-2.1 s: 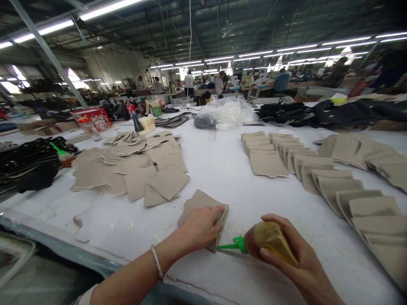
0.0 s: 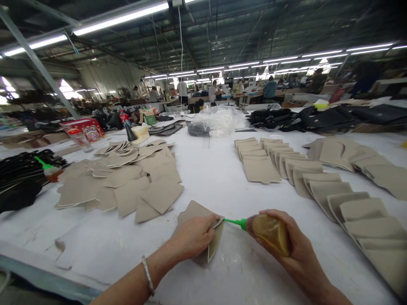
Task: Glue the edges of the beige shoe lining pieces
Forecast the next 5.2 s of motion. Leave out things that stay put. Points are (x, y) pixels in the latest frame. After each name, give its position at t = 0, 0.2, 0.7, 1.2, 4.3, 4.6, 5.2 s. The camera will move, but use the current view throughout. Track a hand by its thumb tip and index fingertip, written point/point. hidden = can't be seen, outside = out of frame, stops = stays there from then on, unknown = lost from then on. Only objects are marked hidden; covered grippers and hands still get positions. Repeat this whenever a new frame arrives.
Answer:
amber glue bottle with green nozzle: (267, 232) (267, 229) (267, 227) (260, 241) (335, 235) (321, 237) (292, 239)
beige shoe lining piece: (200, 229) (200, 228) (200, 230) (200, 230) (263, 175) stops
beige shoe lining piece: (162, 194) (162, 194) (162, 194) (162, 194) (191, 234) stops
left hand: (210, 229)/(222, 220) (210, 228)/(221, 219) (211, 230)/(220, 218) (211, 232)/(219, 217) (206, 247)/(206, 235) (204, 249)/(208, 243) (200, 232)/(207, 235)
right hand: (261, 234)/(266, 215) (261, 232)/(266, 213) (261, 229)/(268, 211) (258, 242)/(260, 220) (351, 231)/(323, 217) (338, 233)/(316, 218) (291, 242)/(290, 215)

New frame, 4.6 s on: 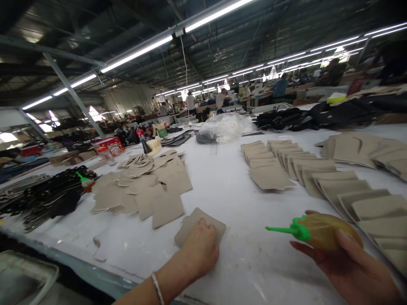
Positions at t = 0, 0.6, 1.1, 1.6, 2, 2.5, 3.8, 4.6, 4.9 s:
amber glue bottle with green nozzle: (323, 233) (292, 235) (249, 232) (253, 233) (255, 234) (255, 240) (257, 252) (259, 248) (257, 243)
left hand: (214, 247)/(218, 242) (209, 231)/(217, 234) (210, 232)/(220, 232) (212, 233)/(217, 233) (214, 233)/(217, 232) (214, 232)/(218, 231) (215, 233)/(221, 224) stops
right hand: (334, 226)/(319, 216) (289, 236)/(292, 213) (243, 235)/(245, 214) (246, 237)/(250, 215) (248, 236)/(253, 216) (249, 240)/(254, 220) (251, 254)/(256, 232) (253, 254)/(257, 231) (252, 247)/(255, 226)

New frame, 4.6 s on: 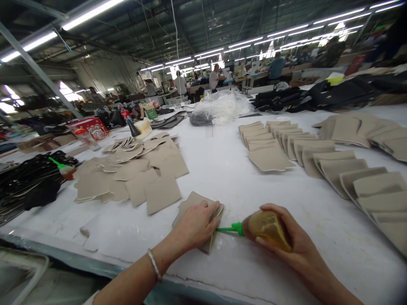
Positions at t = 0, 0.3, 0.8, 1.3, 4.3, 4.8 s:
amber glue bottle with green nozzle: (264, 230) (262, 225) (266, 218) (312, 204) (324, 234) (318, 233)
beige shoe lining piece: (199, 219) (199, 220) (198, 219) (198, 220) (284, 176) (284, 176)
beige shoe lining piece: (163, 194) (163, 194) (163, 194) (163, 194) (187, 214) (185, 215)
left hand: (217, 217)/(221, 206) (217, 215)/(221, 205) (215, 213)/(224, 206) (218, 214)/(222, 204) (202, 227)/(203, 223) (202, 224)/(205, 219)
right hand: (258, 236)/(261, 213) (257, 230)/(259, 208) (259, 222)/(263, 203) (310, 203)/(315, 185) (332, 231)/(311, 212) (325, 230)/(307, 209)

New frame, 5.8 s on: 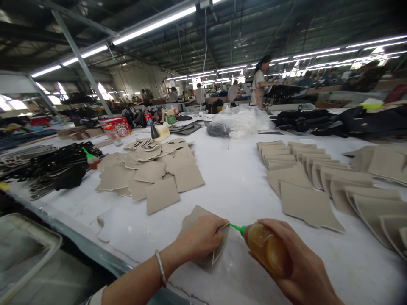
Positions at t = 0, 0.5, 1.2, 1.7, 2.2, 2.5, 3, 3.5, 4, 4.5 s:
amber glue bottle with green nozzle: (266, 247) (271, 245) (273, 244) (273, 262) (270, 276) (271, 265) (272, 244) (271, 251) (276, 254) (271, 266)
left hand: (218, 234)/(228, 237) (219, 234)/(228, 233) (219, 232)/(229, 232) (219, 232)/(228, 228) (219, 233)/(228, 228) (219, 233)/(228, 228) (218, 232)/(230, 228) (218, 232)/(229, 226) stops
right hand: (265, 250)/(262, 225) (263, 247)/(269, 224) (264, 243)/(270, 225) (265, 262)/(270, 240) (266, 270)/(269, 245) (265, 265)/(271, 241) (265, 242)/(272, 223) (265, 249)/(271, 229) (268, 256)/(275, 234) (265, 260)/(269, 237)

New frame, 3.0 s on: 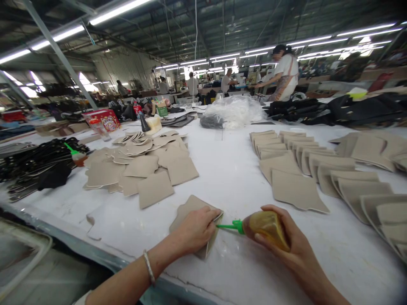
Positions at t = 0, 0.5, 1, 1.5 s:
amber glue bottle with green nozzle: (263, 229) (262, 235) (267, 237) (263, 249)
right hand: (257, 227)/(264, 209) (257, 233)/(263, 215) (260, 240)/(266, 219) (257, 244)/(261, 222)

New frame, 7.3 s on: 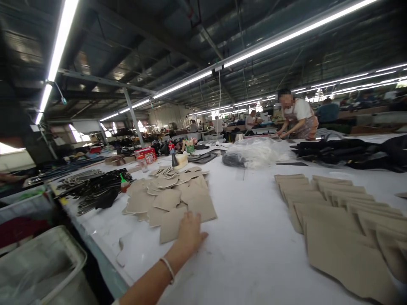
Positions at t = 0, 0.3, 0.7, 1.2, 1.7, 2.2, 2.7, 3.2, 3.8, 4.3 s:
amber glue bottle with green nozzle: hidden hidden hidden outside outside (295, 303) outside (296, 298) outside outside
beige shoe lining piece: (174, 225) (175, 222) (215, 262) (221, 268) (218, 271) (219, 273) (219, 274) stops
left hand: (205, 233)/(199, 215) (176, 238)/(177, 235) (218, 283)/(222, 282) (226, 304)/(231, 296) (228, 276)/(244, 273) (235, 280)/(251, 284) (237, 279)/(245, 289) (238, 282)/(254, 286) (238, 281)/(256, 282) (237, 277)/(254, 274)

